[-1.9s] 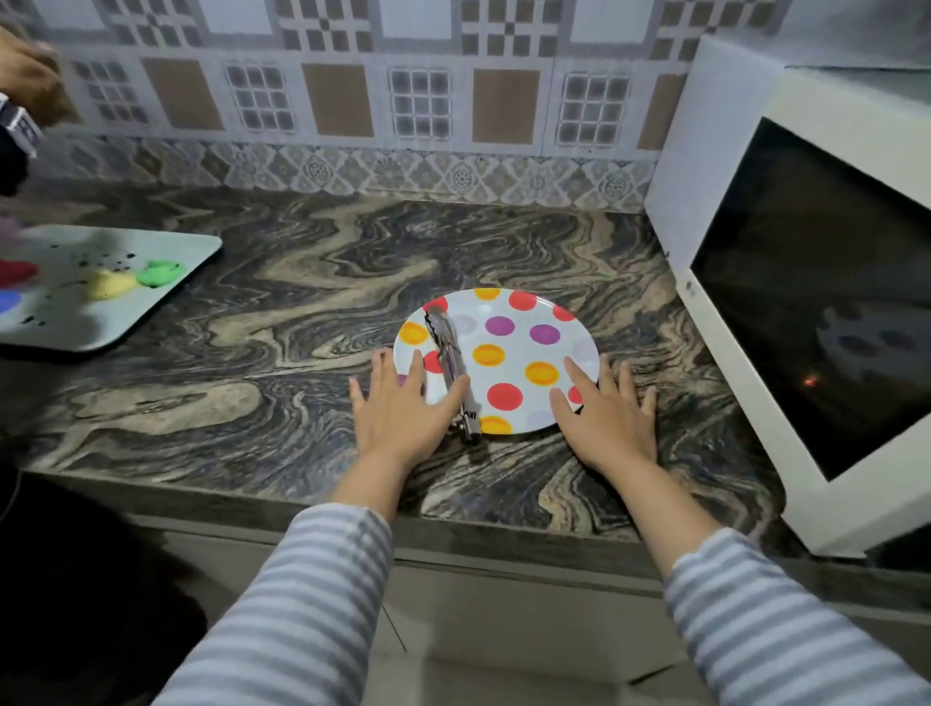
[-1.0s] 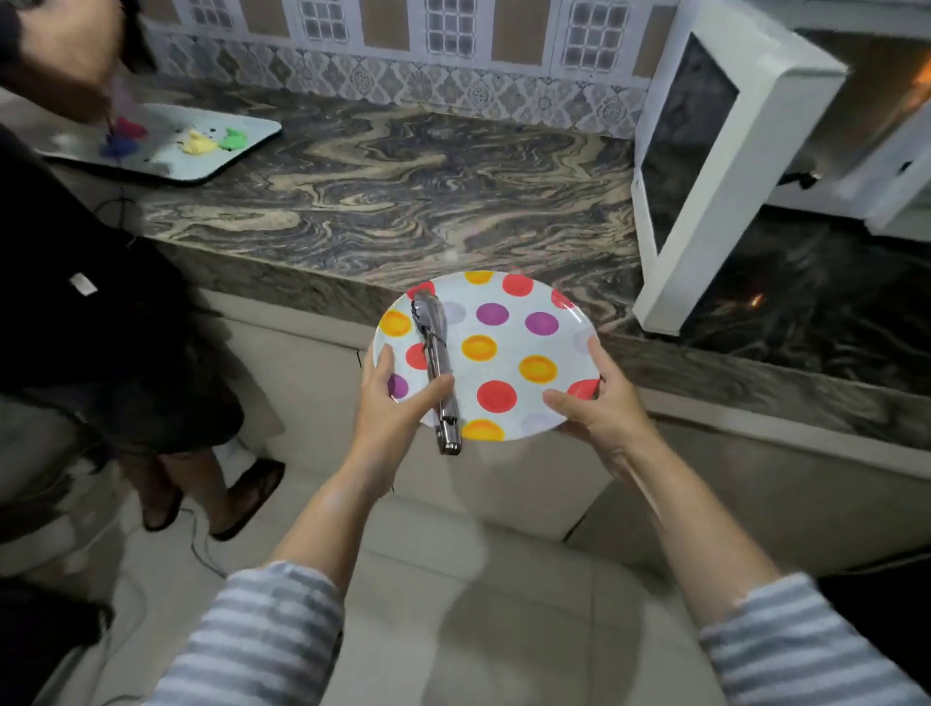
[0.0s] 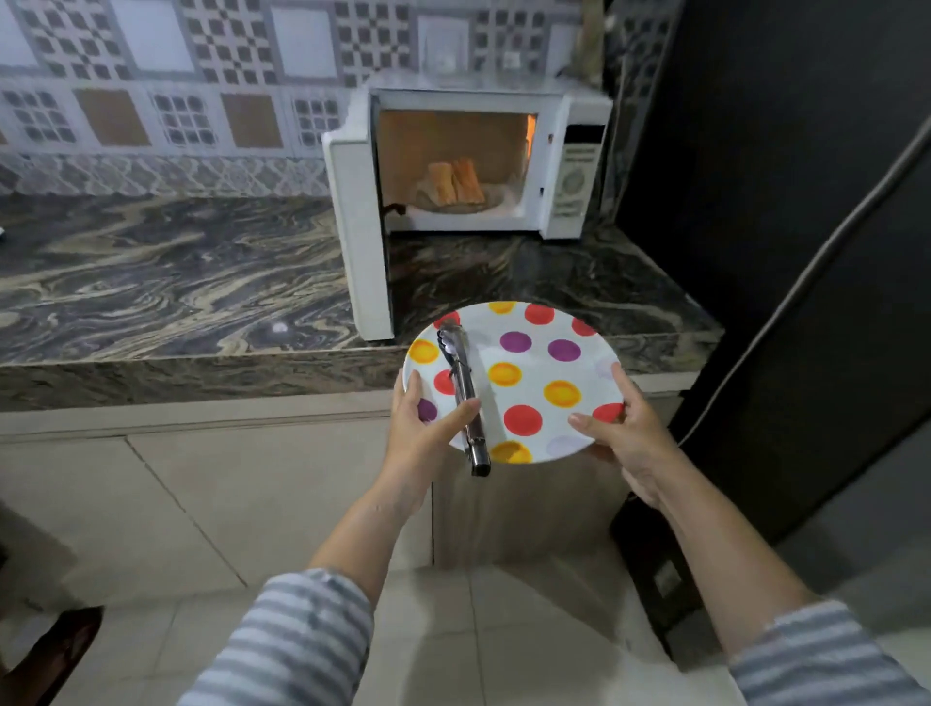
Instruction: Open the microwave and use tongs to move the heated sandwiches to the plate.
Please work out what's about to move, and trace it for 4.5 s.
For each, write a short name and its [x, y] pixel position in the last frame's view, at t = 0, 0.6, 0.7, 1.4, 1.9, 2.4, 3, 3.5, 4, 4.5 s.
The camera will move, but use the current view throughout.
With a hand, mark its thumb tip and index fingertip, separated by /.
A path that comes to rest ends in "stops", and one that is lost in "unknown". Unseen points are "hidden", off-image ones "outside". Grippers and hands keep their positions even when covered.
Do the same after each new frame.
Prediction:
polka-dot plate: [514, 381] [522, 267] [514, 263] [504, 270] stops
metal tongs: [464, 397] [489, 276] [484, 270] [480, 279] [483, 281] [499, 276] [506, 273] [497, 273] [495, 217] [454, 203]
left hand: [486, 398]/[436, 361] [503, 273]/[460, 262] [497, 267]/[455, 258] [498, 277]/[461, 291] [460, 279]/[456, 246] [478, 266]/[484, 257] [479, 264]/[484, 258] [478, 265]/[482, 258] [462, 265]/[434, 262] [461, 268]/[436, 253]
right hand: [565, 419]/[606, 367] [555, 289]/[588, 253] [538, 278]/[579, 247] [533, 281]/[553, 258] [484, 271]/[489, 265] [528, 271]/[512, 273] [541, 270]/[538, 262] [514, 274]/[507, 258] [504, 231]/[514, 226] [456, 204]/[468, 210]

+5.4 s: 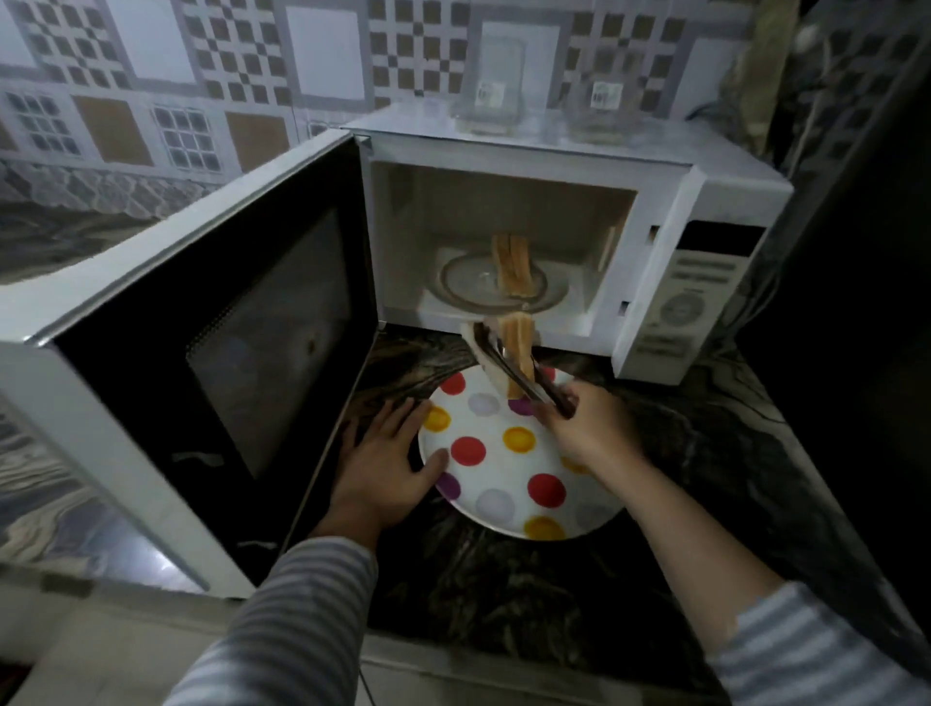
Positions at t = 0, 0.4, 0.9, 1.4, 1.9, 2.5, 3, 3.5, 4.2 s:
metal tongs: [524, 373] [533, 463] [559, 370] [524, 291] [523, 283] [598, 402] [586, 461] [643, 437] [535, 481]
triangular sandwich: [506, 354] [511, 436] stops
triangular sandwich: [512, 263] [512, 263] [512, 263] [512, 263] [516, 261] [577, 368] [569, 418] [580, 442] [580, 442]
left hand: [446, 450]/[428, 395] [445, 452]/[425, 397] [443, 452]/[425, 395] [441, 446]/[423, 391] [445, 445]/[427, 392] [446, 454]/[429, 396] [445, 452]/[428, 395] [523, 446]/[497, 347] [500, 492]/[500, 462]
right hand: [527, 399]/[538, 405] [540, 492]/[562, 477] [559, 411]/[581, 404] [523, 305]/[540, 316] [530, 299]/[546, 311] [609, 438]/[616, 432] [593, 494]/[611, 471] [663, 500]/[682, 459] [597, 540]/[599, 456]

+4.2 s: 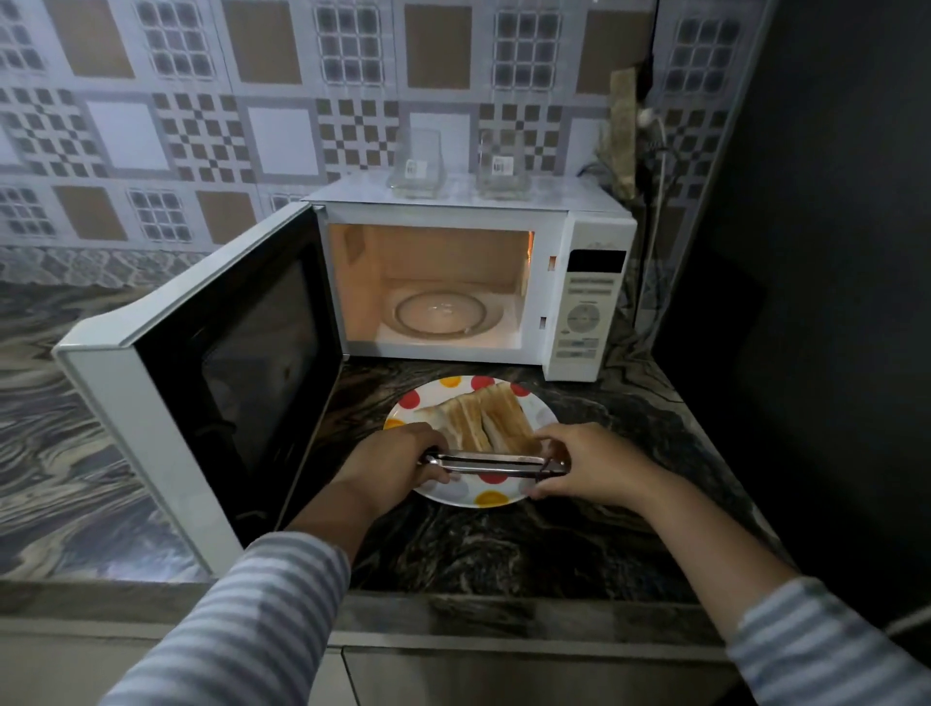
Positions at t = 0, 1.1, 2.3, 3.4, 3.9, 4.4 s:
polka-dot plate: [471, 441] [471, 441] [471, 441] outside outside outside
metal tongs: [480, 463] [454, 457] [437, 465] outside outside outside
triangular sandwich: [460, 424] [460, 424] [460, 424] outside outside outside
triangular sandwich: [503, 416] [503, 416] [503, 416] outside outside outside
left hand: [451, 470]/[449, 448] [427, 460]/[432, 433] [414, 444]/[394, 421] outside outside outside
right hand: [525, 492]/[526, 433] [474, 472]/[479, 457] [541, 434]/[543, 415] outside/[524, 699] outside outside

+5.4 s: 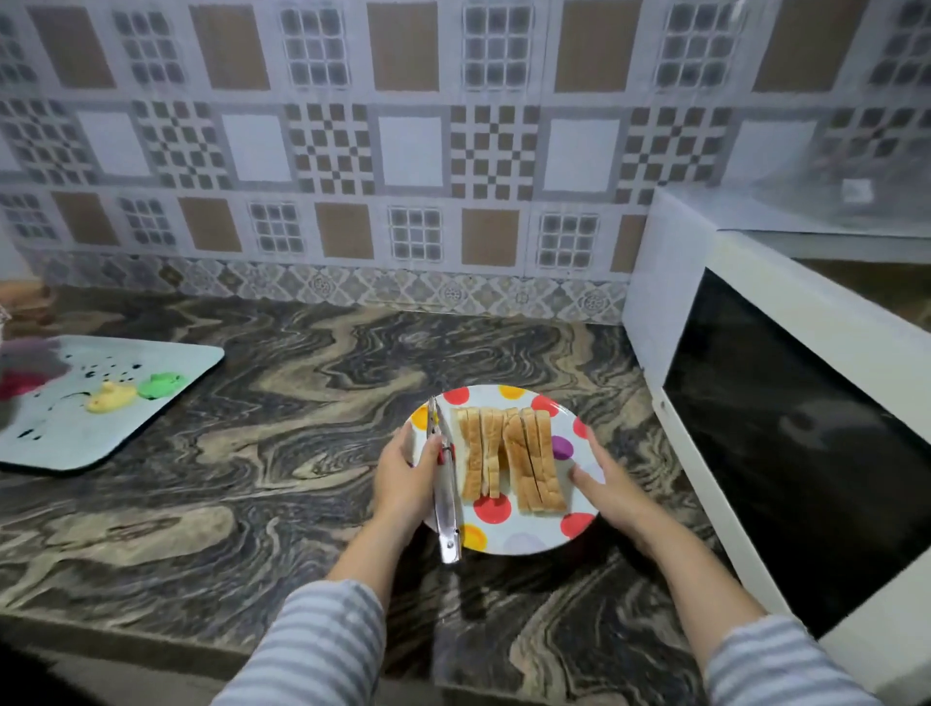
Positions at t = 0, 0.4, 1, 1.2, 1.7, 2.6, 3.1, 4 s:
metal tongs: [444, 480] [466, 481] [466, 481] [466, 481] [466, 481] hidden hidden hidden
white microwave door with dark window: [807, 444] [807, 444] [807, 444] [807, 444] [886, 450] [930, 366] [909, 339] [907, 337]
left hand: [436, 434]/[426, 418] [437, 446]/[419, 434] [437, 432]/[417, 418] [489, 400]/[468, 376] [734, 331]/[735, 282] outside outside outside
right hand: [563, 461]/[580, 419] [573, 474]/[585, 437] [590, 472]/[602, 437] [609, 469]/[624, 417] [814, 418]/[857, 282] outside outside outside

